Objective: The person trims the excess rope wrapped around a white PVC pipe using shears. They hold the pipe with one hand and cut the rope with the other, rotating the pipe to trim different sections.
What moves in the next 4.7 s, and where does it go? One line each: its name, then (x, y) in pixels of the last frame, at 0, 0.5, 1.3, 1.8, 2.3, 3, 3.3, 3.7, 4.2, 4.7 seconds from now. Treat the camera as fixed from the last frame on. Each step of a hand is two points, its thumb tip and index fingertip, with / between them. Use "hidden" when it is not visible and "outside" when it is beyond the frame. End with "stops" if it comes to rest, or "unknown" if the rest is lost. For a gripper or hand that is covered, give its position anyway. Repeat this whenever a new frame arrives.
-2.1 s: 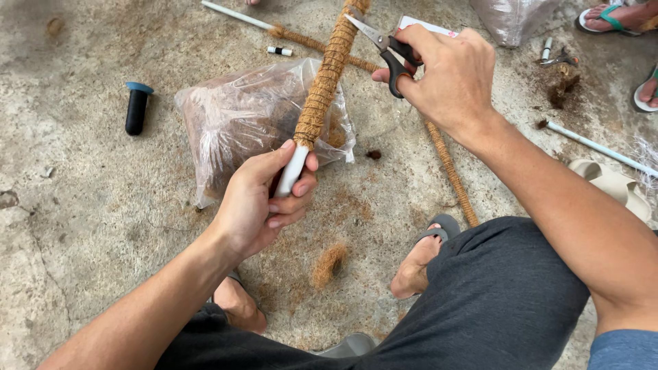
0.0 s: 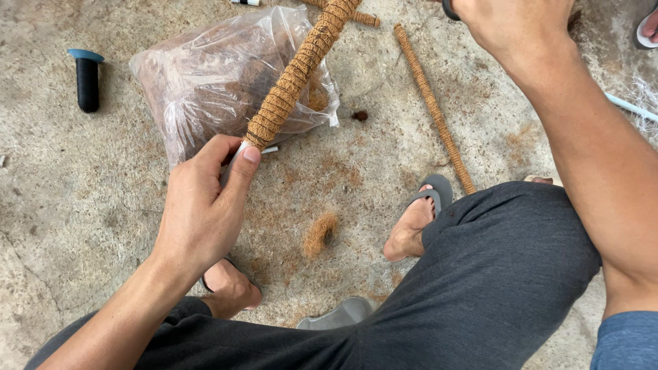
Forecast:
rope-wrapped white PVC pipe: (307, 57) (307, 59) (301, 64) (303, 66) (303, 66) outside outside outside outside outside
black-handled scissors: hidden hidden (421, 28) (417, 28) (411, 16) outside (387, 22) (379, 49) (372, 58) outside
left hand: (255, 147)/(251, 154) (256, 151)/(244, 150) (256, 155)/(238, 144) (257, 156)/(237, 145) (258, 154)/(235, 141) (177, 93)/(246, 133) (162, 74)/(232, 119) (148, 73)/(203, 87) (146, 70)/(199, 86) (245, 115)/(292, 155)

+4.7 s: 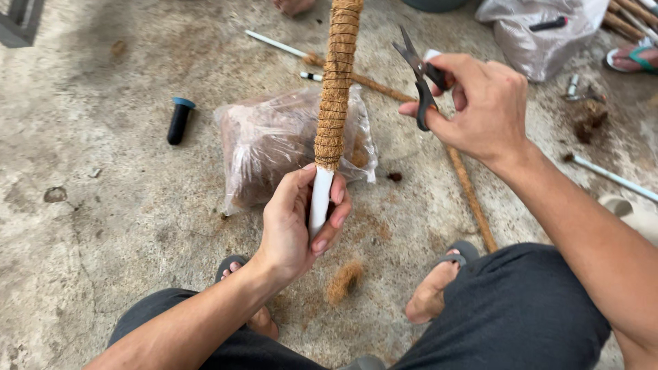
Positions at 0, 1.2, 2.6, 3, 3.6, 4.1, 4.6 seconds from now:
rope-wrapped white PVC pipe: (338, 68) (361, 94) (370, 103) (376, 105) (363, 110) stops
black-handled scissors: (422, 72) (417, 76) (448, 74) (451, 77) (449, 88) (447, 97) (433, 95)
left hand: (304, 164)/(333, 198) (317, 170)/(341, 205) (322, 172)/(344, 209) (326, 174)/(346, 209) (320, 172)/(333, 201) stops
right hand: (403, 105)/(433, 71) (415, 93)/(429, 80) (425, 88)/(455, 88) (438, 90)/(463, 87) unknown

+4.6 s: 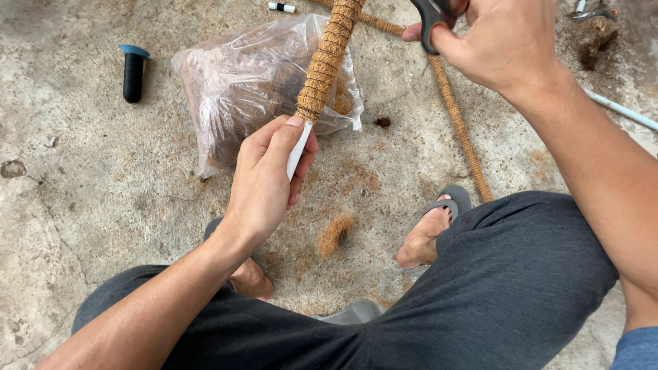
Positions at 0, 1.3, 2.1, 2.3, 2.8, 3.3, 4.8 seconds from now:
rope-wrapped white PVC pipe: (336, 36) (308, 39) (315, 42) (308, 44) (313, 42) (311, 42) (306, 36)
black-handled scissors: (427, 10) (371, 53) (370, 51) (359, 65) (371, 50) (362, 77) (366, 60)
left hand: (294, 120)/(312, 151) (290, 110)/(308, 133) (279, 114)/(318, 144) (280, 115)/(318, 144) (278, 106)/(327, 145) (277, 101)/(331, 141) (290, 104)/(340, 128)
right hand: (428, 29)/(457, 30) (377, 79)/(392, 44) (373, 82)/(386, 43) (364, 91)/(379, 57) (374, 78)/(388, 52) (374, 93)/(378, 66) (375, 80)/(388, 61)

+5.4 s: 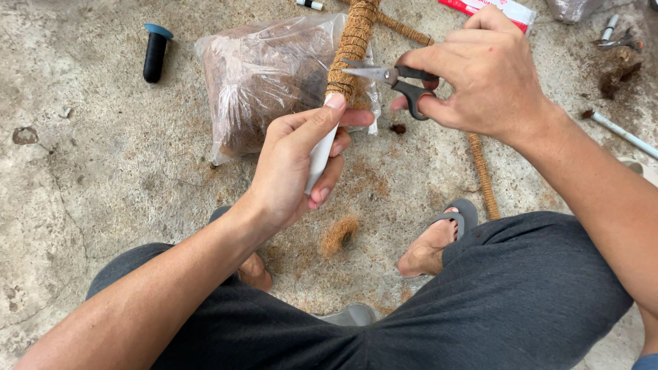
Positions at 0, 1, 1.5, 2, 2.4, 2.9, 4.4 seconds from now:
rope-wrapped white PVC pipe: (358, 27) (350, 29) (364, 33) (355, 31) (353, 33) (353, 34) (354, 57)
black-handled scissors: (395, 77) (397, 67) (402, 60) (424, 37) (406, 53) (407, 51) hidden
left hand: (332, 96)/(371, 125) (345, 110)/(368, 115) (340, 111)/(375, 127) (322, 100)/(350, 127) (325, 103)/(347, 126) (326, 103)/(343, 124) (317, 99)/(353, 132)
right hand: (410, 89)/(409, 73) (402, 89)/(410, 69) (409, 76)/(419, 66) (416, 74)/(438, 38) (403, 84)/(426, 47) (403, 72)/(427, 51) unknown

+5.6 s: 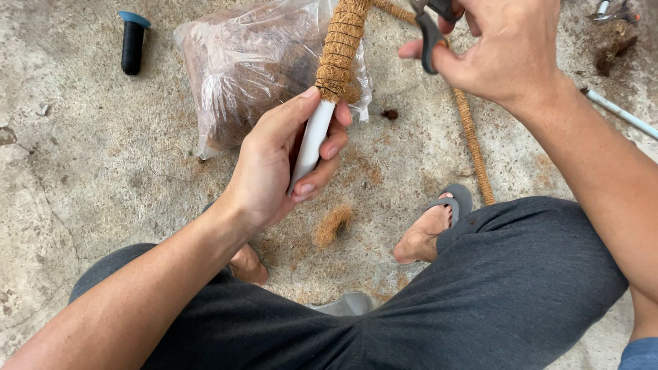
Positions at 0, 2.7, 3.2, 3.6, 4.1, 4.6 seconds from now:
rope-wrapped white PVC pipe: (349, 21) (256, 137) (242, 136) (262, 107) outside outside
black-handled scissors: (423, 12) hidden hidden hidden (407, 18) (399, 16)
left hand: (306, 87)/(346, 126) (234, 95)/(271, 128) (224, 87)/(260, 130) (251, 73)/(286, 102) (288, 77)/(317, 83) (305, 87)/(320, 87)

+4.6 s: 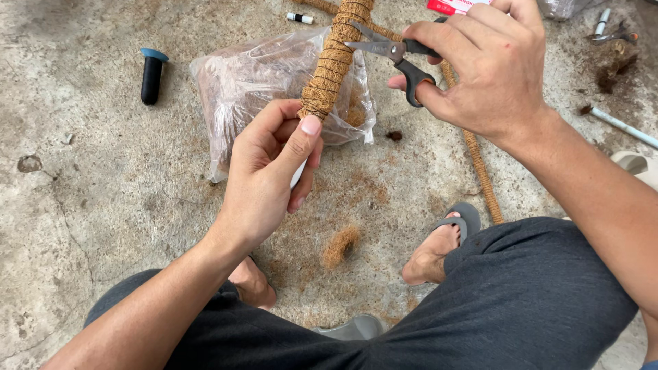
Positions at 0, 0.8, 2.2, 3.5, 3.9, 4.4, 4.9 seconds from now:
rope-wrapped white PVC pipe: (344, 33) (351, 38) (358, 34) (359, 29) (365, 37) (359, 41) (347, 46)
black-handled scissors: (398, 51) (408, 32) (470, 24) (449, 12) (455, 19) (454, 22) (413, 34)
left hand: (309, 120)/(324, 118) (322, 125)/(312, 107) (306, 118)/(321, 120) (316, 128)/(338, 133) (326, 132)/(328, 127) (326, 132)/(320, 123) (316, 123)/(309, 111)
right hand: (402, 82)/(419, 47) (408, 69)/(432, 31) (474, 19)/(493, 31) (431, 38)/(474, 34) (449, 33)/(477, 28) (453, 38)/(473, 37) (427, 70)/(435, 25)

